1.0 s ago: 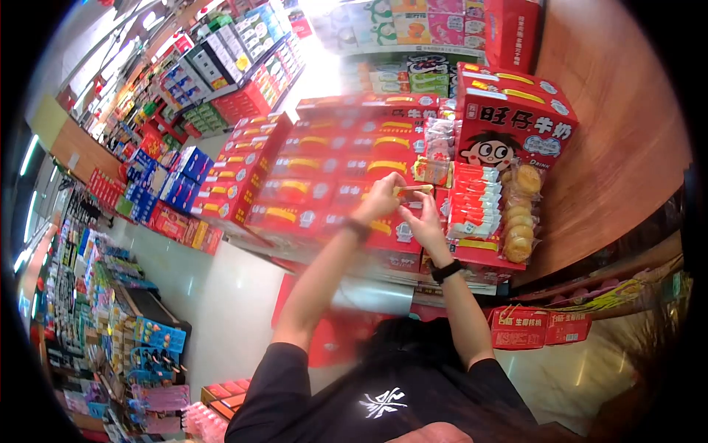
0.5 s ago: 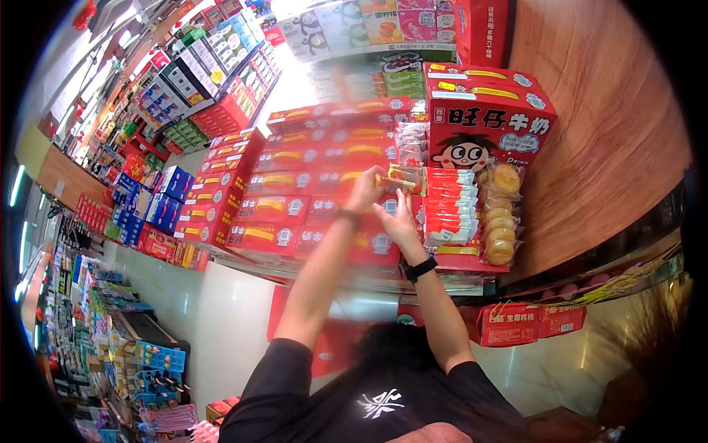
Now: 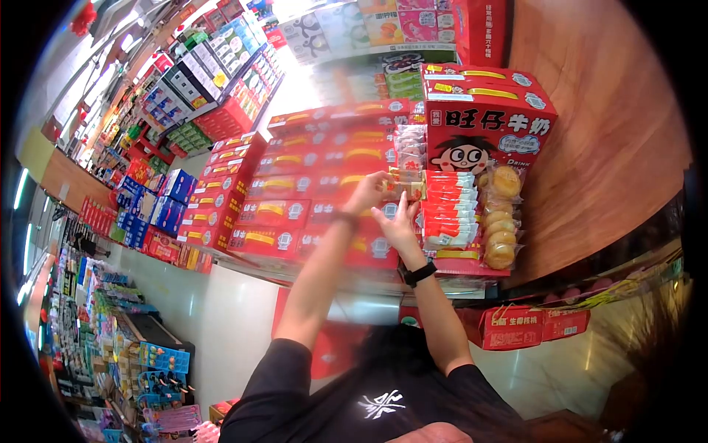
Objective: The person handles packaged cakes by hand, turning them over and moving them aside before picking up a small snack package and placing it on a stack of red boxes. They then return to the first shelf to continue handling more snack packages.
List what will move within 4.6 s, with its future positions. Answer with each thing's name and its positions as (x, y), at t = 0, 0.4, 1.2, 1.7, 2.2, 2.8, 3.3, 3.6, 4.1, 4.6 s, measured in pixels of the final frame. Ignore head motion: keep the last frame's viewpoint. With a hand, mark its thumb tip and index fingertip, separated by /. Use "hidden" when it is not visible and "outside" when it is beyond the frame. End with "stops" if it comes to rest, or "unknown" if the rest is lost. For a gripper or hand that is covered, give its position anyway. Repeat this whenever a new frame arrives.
left hand: (394, 195)/(390, 180) (396, 188)/(384, 170) (365, 276)/(356, 263) (371, 282)/(355, 264) (377, 286)/(358, 265) (380, 286)/(357, 263) (374, 285)/(357, 262) stops
right hand: (370, 209)/(408, 192) (373, 206)/(406, 189) (365, 278)/(362, 248) (372, 279)/(358, 257) (448, 352)/(372, 284) (583, 423)/(533, 372) (560, 429)/(487, 353) (536, 430)/(437, 323) (425, 442)/(308, 312) outside/(346, 342)

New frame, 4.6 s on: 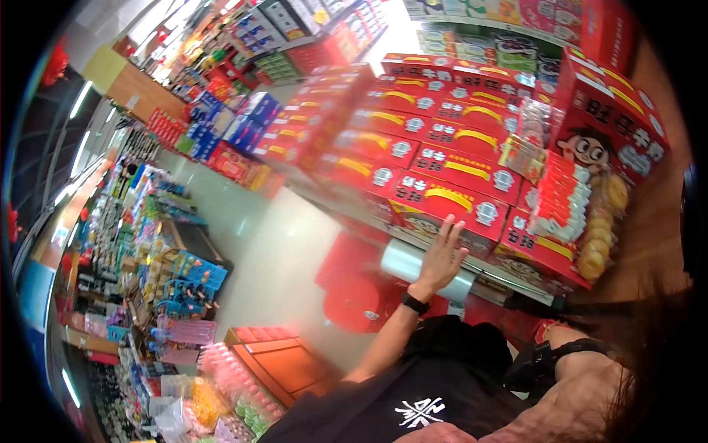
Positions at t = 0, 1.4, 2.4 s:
left hand: (465, 249)/(459, 221) (392, 396)/(386, 385) (379, 435)/(375, 433)
right hand: outside/(603, 286) (395, 421)/(379, 411) (381, 426)/(372, 427)

